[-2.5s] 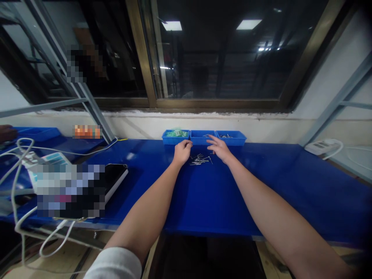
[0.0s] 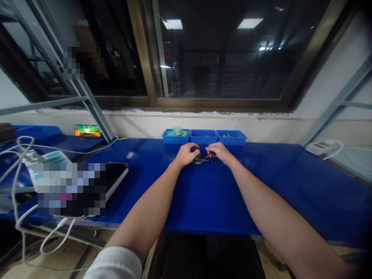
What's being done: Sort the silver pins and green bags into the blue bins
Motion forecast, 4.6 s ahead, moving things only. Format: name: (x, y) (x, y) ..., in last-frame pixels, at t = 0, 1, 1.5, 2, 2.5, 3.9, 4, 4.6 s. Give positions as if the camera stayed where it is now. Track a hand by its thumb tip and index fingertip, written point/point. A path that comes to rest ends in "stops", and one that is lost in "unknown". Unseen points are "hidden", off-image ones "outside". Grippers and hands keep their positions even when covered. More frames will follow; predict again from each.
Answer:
left hand: (199, 151)/(200, 149) (194, 151)/(196, 148) (200, 152)/(202, 151) (204, 152)/(205, 142) (202, 144)/(200, 146) (192, 144)/(193, 145) (193, 145)/(194, 146) (200, 151)/(203, 148)
right hand: (206, 149)/(208, 154) (207, 157)/(206, 156) (205, 152)/(204, 152) (202, 147)/(203, 145) (204, 148)/(203, 147) (211, 153)/(213, 154) (211, 155)/(213, 156) (205, 149)/(204, 150)

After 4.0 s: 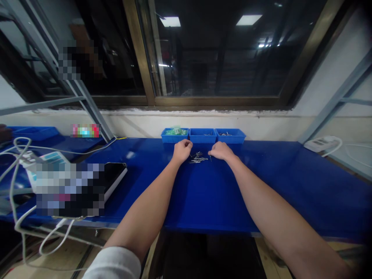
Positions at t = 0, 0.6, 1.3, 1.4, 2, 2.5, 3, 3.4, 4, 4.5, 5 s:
silver pin: hidden hidden hidden hidden hidden hidden hidden (203, 149) (204, 149) (203, 142) (210, 140)
left hand: (192, 144)/(193, 144) (199, 149)/(202, 146) (200, 149)/(200, 148) (199, 148)/(199, 146) (193, 146)/(195, 145) (201, 163)/(194, 147) (206, 156)/(199, 150) (204, 151)/(202, 148) (200, 145)/(199, 147) (192, 140)/(192, 146) (192, 142)/(192, 144)
right hand: (210, 154)/(212, 154) (204, 147)/(203, 149) (205, 143)/(206, 147) (207, 144)/(208, 148) (220, 142)/(223, 131) (201, 157)/(199, 150) (204, 154)/(200, 153) (204, 150)/(201, 150) (207, 144)/(207, 148) (207, 142)/(207, 140) (211, 144)/(210, 138)

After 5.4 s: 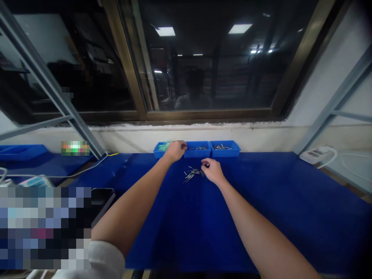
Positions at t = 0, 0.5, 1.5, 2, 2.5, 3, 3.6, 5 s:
left hand: (185, 148)/(187, 147) (190, 149)/(192, 149) (199, 146)/(196, 147) (206, 131)/(204, 134) (194, 166)/(192, 164) (198, 172)/(194, 164) (198, 168)/(196, 172) (199, 174)/(193, 163)
right hand: (203, 166)/(200, 163) (201, 165)/(200, 164) (199, 165)/(199, 166) (200, 166)/(199, 165) (198, 173)/(199, 168) (200, 170)/(199, 170) (198, 164)/(199, 163) (208, 187)/(211, 186)

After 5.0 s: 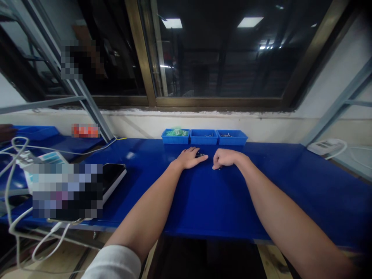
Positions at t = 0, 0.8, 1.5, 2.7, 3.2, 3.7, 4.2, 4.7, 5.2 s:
silver pin: hidden hidden hidden hidden (204, 149) (205, 152) (217, 136) hidden hidden
left hand: (206, 157)/(200, 148) (206, 151)/(203, 155) (203, 149)/(201, 149) (196, 153)/(199, 153) (201, 150)/(201, 151) (201, 147)/(200, 151) (198, 146)/(197, 149) (203, 155)/(200, 148) (205, 161)/(198, 148)
right hand: (215, 169)/(218, 169) (206, 148)/(206, 148) (209, 146)/(211, 151) (203, 154)/(201, 155) (205, 148)/(204, 149) (208, 145)/(209, 149) (219, 139)/(220, 136) (212, 151)/(209, 149) (209, 153)/(208, 155)

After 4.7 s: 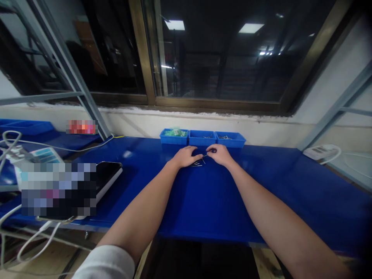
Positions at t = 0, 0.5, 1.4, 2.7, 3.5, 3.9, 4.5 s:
left hand: (201, 156)/(198, 149) (203, 163)/(196, 149) (192, 149)/(194, 146) (192, 154)/(191, 154) (190, 160)/(193, 161) (194, 154)/(195, 155) (185, 148)/(188, 146)
right hand: (210, 153)/(207, 151) (207, 155)/(206, 156) (205, 149)/(208, 155) (204, 156)/(202, 156) (202, 159)/(200, 159) (203, 154)/(202, 153) (221, 142)/(226, 134)

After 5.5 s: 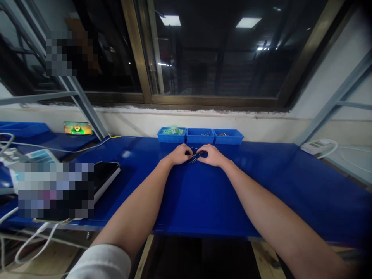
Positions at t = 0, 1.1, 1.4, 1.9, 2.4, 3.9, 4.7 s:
silver pin: hidden (198, 150) (207, 148) hidden hidden hidden hidden
left hand: (190, 157)/(193, 156) (193, 149)/(193, 151) (192, 145)/(193, 148) (190, 145)/(190, 147) (196, 152)/(196, 153) (191, 149)/(191, 149) (195, 152)/(197, 148)
right hand: (199, 160)/(196, 154) (201, 152)/(201, 152) (206, 145)/(208, 150) (204, 157)/(203, 158) (201, 151)/(200, 152) (202, 154)/(202, 154) (202, 147)/(203, 150)

